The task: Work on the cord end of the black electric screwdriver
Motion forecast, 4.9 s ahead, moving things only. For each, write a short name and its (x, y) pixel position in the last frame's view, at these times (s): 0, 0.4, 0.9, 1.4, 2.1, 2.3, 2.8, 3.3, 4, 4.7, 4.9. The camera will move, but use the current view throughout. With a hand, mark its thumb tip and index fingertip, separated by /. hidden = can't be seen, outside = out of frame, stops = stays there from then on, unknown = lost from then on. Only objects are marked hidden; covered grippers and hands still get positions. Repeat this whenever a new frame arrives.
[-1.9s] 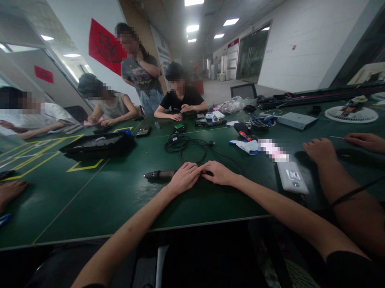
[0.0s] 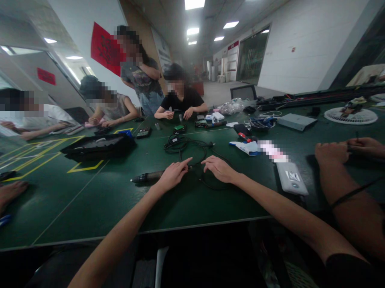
black corded electric screwdriver: (160, 175) (98, 191) (89, 196) (148, 177) (167, 169) (167, 169) (171, 177) stops
left hand: (186, 171)/(191, 158) (130, 169)/(133, 165) (129, 173)/(125, 176) (180, 175)/(178, 177) (186, 176)/(189, 166) (187, 175)/(190, 168) (198, 180)/(201, 173) (198, 180)/(199, 175) (199, 182)/(199, 177) (200, 179)/(199, 178) (201, 179)/(199, 177)
right hand: (207, 166)/(205, 172) (213, 162)/(206, 151) (212, 163)/(205, 155) (202, 173)/(196, 171) (209, 178)/(209, 176) (204, 178)/(205, 177) (208, 181)/(208, 181) (206, 177)/(206, 177) (205, 182)/(205, 180) (205, 179)/(206, 178) (206, 180)/(210, 180)

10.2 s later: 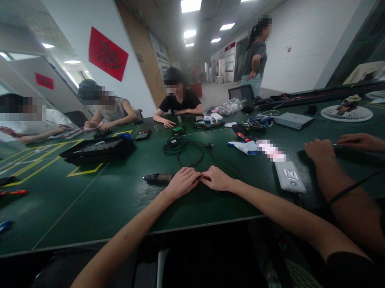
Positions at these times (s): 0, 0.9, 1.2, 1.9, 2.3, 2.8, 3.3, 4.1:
left hand: (198, 181)/(201, 175) (196, 179)/(202, 170) (196, 178)/(203, 169) stops

